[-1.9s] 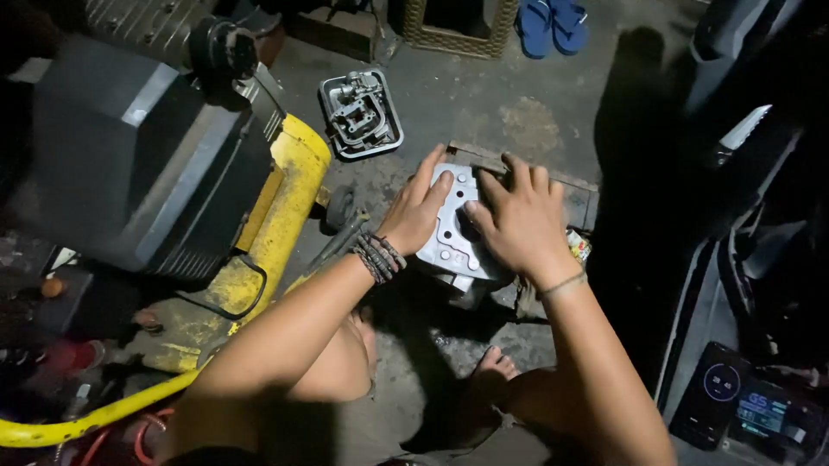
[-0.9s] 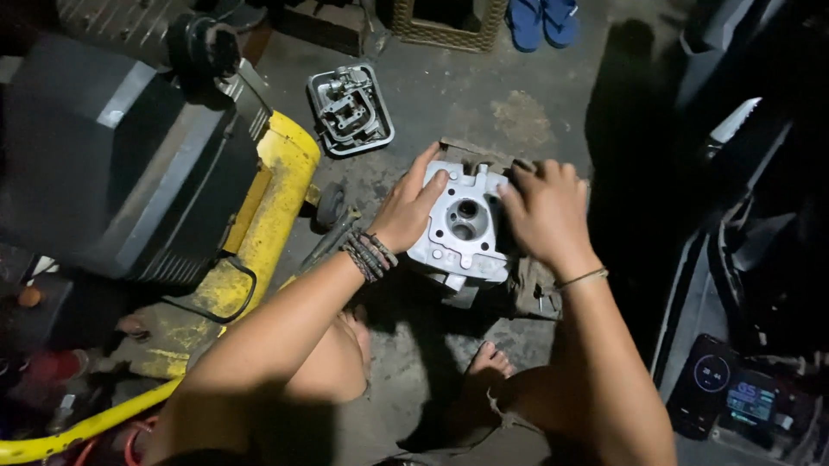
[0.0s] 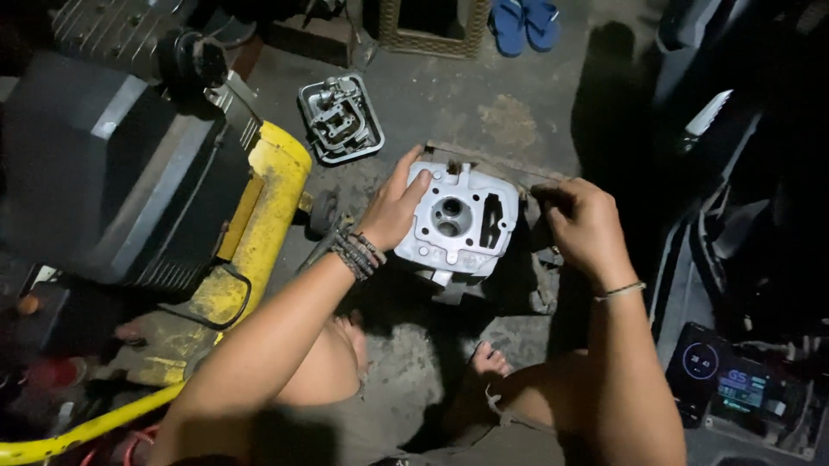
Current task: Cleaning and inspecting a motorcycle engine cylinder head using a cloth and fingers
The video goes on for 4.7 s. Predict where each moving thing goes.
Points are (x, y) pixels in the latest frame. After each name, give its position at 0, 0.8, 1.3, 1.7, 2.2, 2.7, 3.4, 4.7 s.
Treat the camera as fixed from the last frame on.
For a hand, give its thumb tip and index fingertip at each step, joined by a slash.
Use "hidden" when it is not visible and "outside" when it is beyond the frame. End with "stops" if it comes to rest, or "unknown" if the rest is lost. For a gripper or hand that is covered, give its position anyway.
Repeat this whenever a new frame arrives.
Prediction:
dirty grey-green cloth: (539, 207) (516, 204) (512, 191) (506, 187) (497, 190) (514, 201) (513, 191) (473, 205)
left hand: (429, 168)/(417, 147) (432, 172)/(417, 146) (434, 164)/(427, 140) (436, 170)/(428, 141) (438, 171)/(432, 139) (433, 168)/(428, 143) (437, 169)/(429, 144) (434, 165)/(419, 144)
right hand: (546, 208)/(535, 197) (512, 201)/(524, 203) (512, 186)/(526, 166) (498, 181)/(511, 158) (486, 185)/(502, 154) (505, 198)/(517, 172) (504, 184)/(520, 166) (461, 209)/(485, 167)

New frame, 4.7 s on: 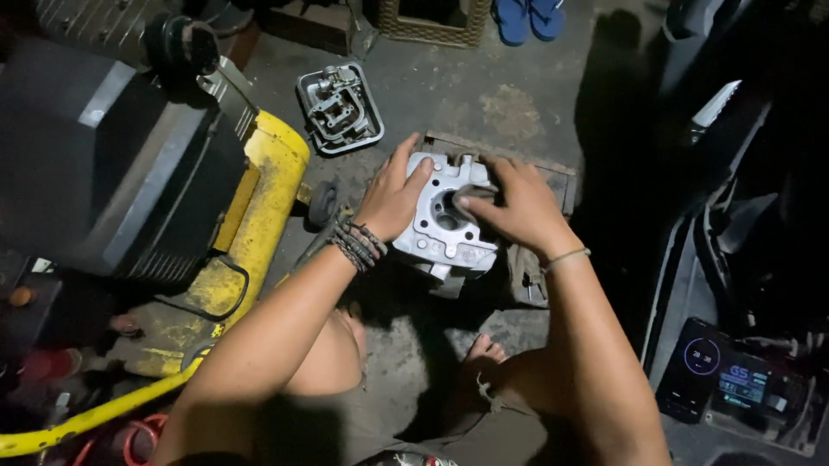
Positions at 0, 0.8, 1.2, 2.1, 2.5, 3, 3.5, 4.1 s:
silver cylinder head: (449, 214) (440, 215) (436, 212) (433, 210) (432, 209) (430, 204) (429, 201) (431, 211)
dirty grey-green cloth: (471, 198) (450, 236) (440, 220) (432, 224) (424, 223) (416, 219) (413, 215) (420, 196)
left hand: (432, 157)/(417, 135) (394, 146)/(393, 128) (397, 149)/(408, 145) (390, 153)/(422, 154) (390, 149)/(425, 151) (381, 138)/(422, 135) (378, 146)/(423, 150) (387, 145)/(419, 152)
right hand: (460, 202)/(484, 160) (439, 246)/(462, 167) (426, 241)/(451, 156) (417, 263)/(440, 164) (409, 262)/(430, 163) (396, 258)/(415, 160) (397, 245)/(416, 154) (399, 218)/(430, 133)

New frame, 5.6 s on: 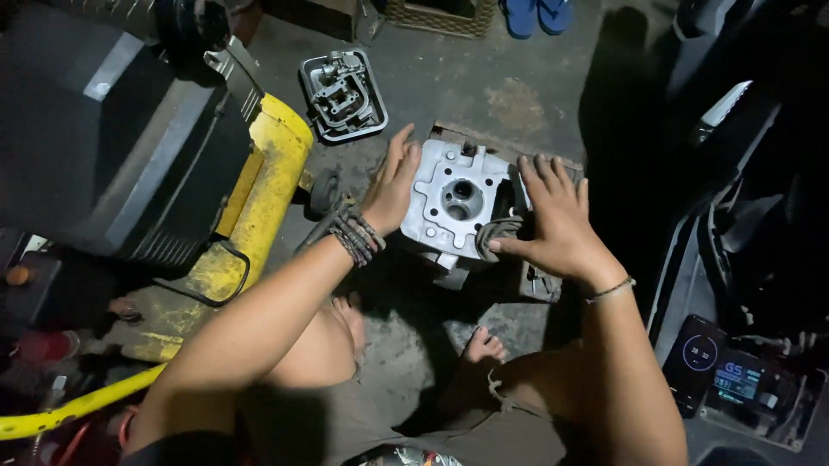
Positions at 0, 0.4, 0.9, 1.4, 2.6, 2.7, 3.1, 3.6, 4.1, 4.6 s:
dirty grey-green cloth: (500, 233) (500, 233) (466, 227) (464, 223) (442, 177) (459, 163) (468, 165) (503, 212) (497, 186) (491, 166)
left hand: (419, 142)/(413, 124) (427, 144)/(419, 119) (431, 147)/(422, 123) (431, 150)/(424, 128) (430, 146)/(424, 128) (429, 144)/(422, 126) (428, 148)/(421, 123) (433, 149)/(424, 128) (434, 152)/(426, 132) (438, 156)/(430, 134)
right hand: (492, 251)/(521, 160) (488, 251)/(521, 150) (454, 244)/(484, 144) (452, 240)/(482, 146) (432, 181)/(463, 117) (456, 162)/(493, 102) (468, 161)/(507, 108) (489, 217)/(540, 140) (489, 179)/(536, 117) (487, 165)/(531, 99)

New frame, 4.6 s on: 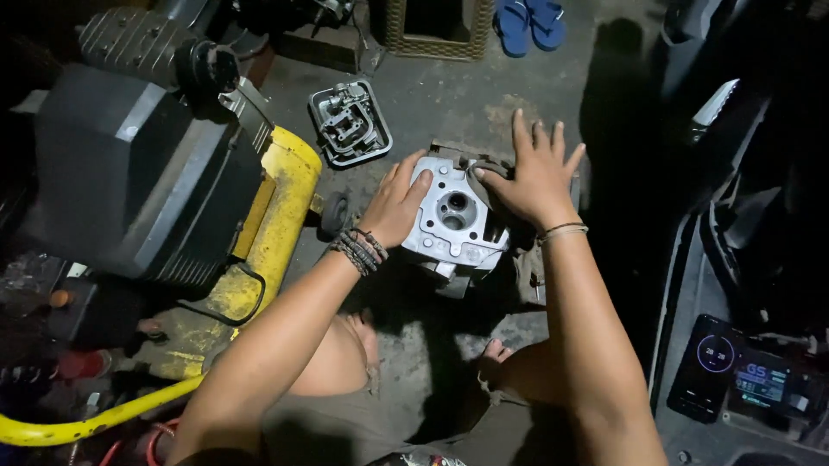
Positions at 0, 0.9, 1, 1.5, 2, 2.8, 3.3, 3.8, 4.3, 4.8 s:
dirty grey-green cloth: (484, 179) (496, 184) (484, 176) (508, 179) (531, 227) (528, 221) (529, 209) stops
right hand: (480, 177)/(517, 113) (481, 176)/(514, 123) (471, 170)/(501, 116) (507, 165)/(522, 144) (524, 230)/(534, 207) (515, 235)/(521, 209) (513, 229)/(516, 239) (516, 229)/(516, 237) (519, 228)/(517, 237) (542, 222)/(533, 228)

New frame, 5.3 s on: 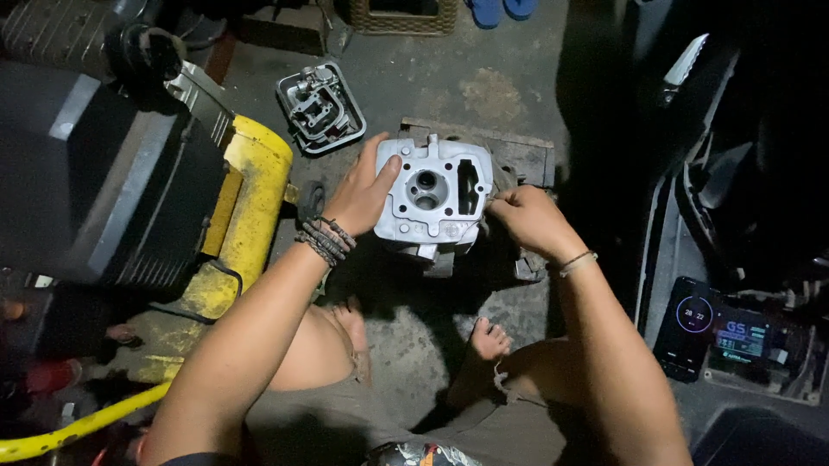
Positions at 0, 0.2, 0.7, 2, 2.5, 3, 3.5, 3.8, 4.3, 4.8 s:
dirty grey-green cloth: (503, 184) (503, 186) (502, 187) (493, 189) (499, 176) (499, 167) (498, 154) (516, 151) (482, 140) (490, 143)
right hand: (497, 204)/(495, 222) (503, 211)/(501, 231) (485, 209)/(482, 220) (484, 194)/(510, 202) (485, 174)/(506, 181) (486, 165)/(505, 172) (481, 154)/(502, 159) (510, 144)/(521, 152) (473, 144)/(492, 144) (481, 152)/(491, 148)

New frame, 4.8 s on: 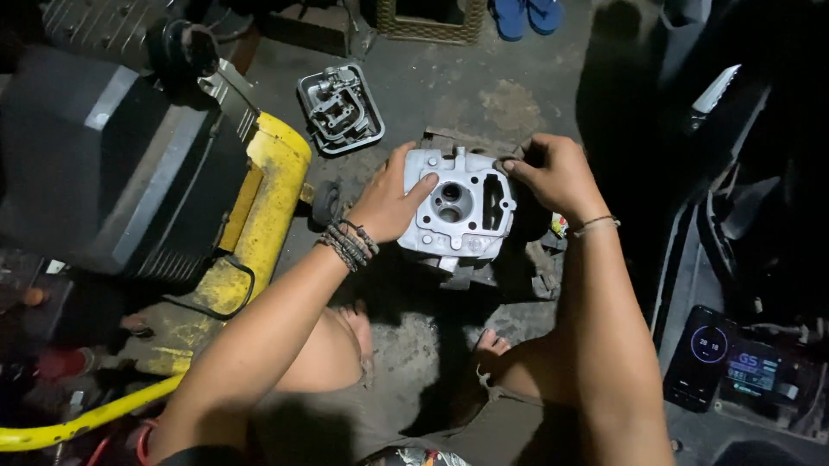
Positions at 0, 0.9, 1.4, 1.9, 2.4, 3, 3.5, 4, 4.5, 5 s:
silver cylinder head: (456, 205) (454, 205) (454, 206) (451, 206) (452, 205) (451, 204) (438, 213) (441, 212) (439, 213) (438, 218)
dirty grey-green cloth: (517, 159) (518, 154) (506, 154) (477, 154) (475, 144) (466, 145) (438, 143) (450, 137) (436, 139) (430, 166)
left hand: (435, 173)/(412, 146) (434, 173)/(411, 147) (433, 173)/(411, 148) (430, 169)/(411, 148) (428, 169)/(410, 147) (432, 174)/(409, 147) (437, 192)/(409, 146) (436, 195)/(408, 146) (440, 193)/(409, 144) (429, 194)/(409, 144)
right hand: (507, 168)/(516, 164) (499, 164)/(513, 161) (486, 161)/(504, 160) (473, 162)/(484, 159) (471, 147)/(482, 142) (464, 150)/(463, 143) (440, 146)/(437, 139) (450, 146)/(448, 131) (439, 140)/(436, 134) (431, 166)/(426, 161)

